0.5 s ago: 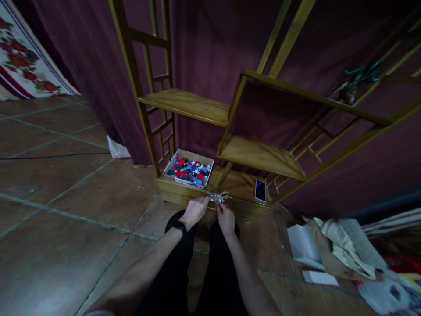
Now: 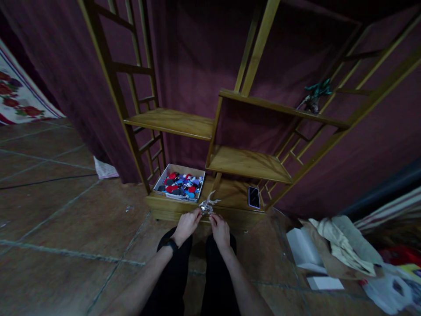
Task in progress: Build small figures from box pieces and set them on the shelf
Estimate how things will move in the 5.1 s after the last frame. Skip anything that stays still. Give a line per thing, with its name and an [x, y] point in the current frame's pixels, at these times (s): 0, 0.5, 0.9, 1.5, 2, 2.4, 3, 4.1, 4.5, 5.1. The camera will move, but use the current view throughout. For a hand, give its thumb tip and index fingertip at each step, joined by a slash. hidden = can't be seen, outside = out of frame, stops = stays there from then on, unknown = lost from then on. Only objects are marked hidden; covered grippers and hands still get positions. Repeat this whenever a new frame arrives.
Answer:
silver deer figurine: [207, 206] [203, 209] [209, 201] [219, 187] [232, 170] [225, 177] [225, 184] [215, 197] [211, 206] [210, 213]

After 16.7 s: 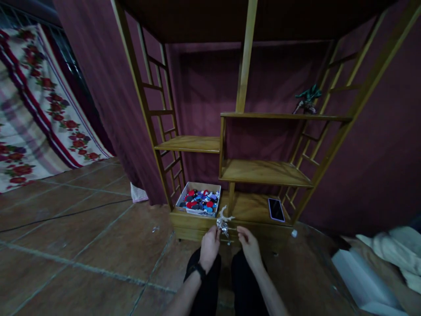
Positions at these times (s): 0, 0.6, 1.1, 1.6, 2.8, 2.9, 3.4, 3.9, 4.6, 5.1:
right hand: [241, 232]/[238, 227] [227, 231]/[225, 231] [229, 229]/[226, 229] [228, 231]/[226, 233] [225, 231]/[225, 235] [225, 231]/[225, 235] stops

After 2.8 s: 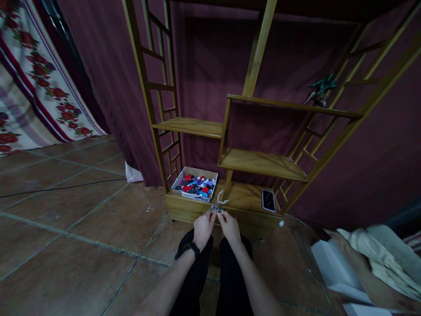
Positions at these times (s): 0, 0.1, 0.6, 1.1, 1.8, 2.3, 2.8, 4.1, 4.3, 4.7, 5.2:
right hand: [219, 215]/[219, 219] [219, 215]/[219, 218] [221, 218]/[218, 218] [222, 217]/[218, 218] [219, 218]/[216, 216] [219, 218]/[217, 218] [221, 217]/[217, 215] [228, 212]/[224, 212] [225, 213]/[222, 214] [223, 214]/[221, 213] [224, 216]/[220, 214]

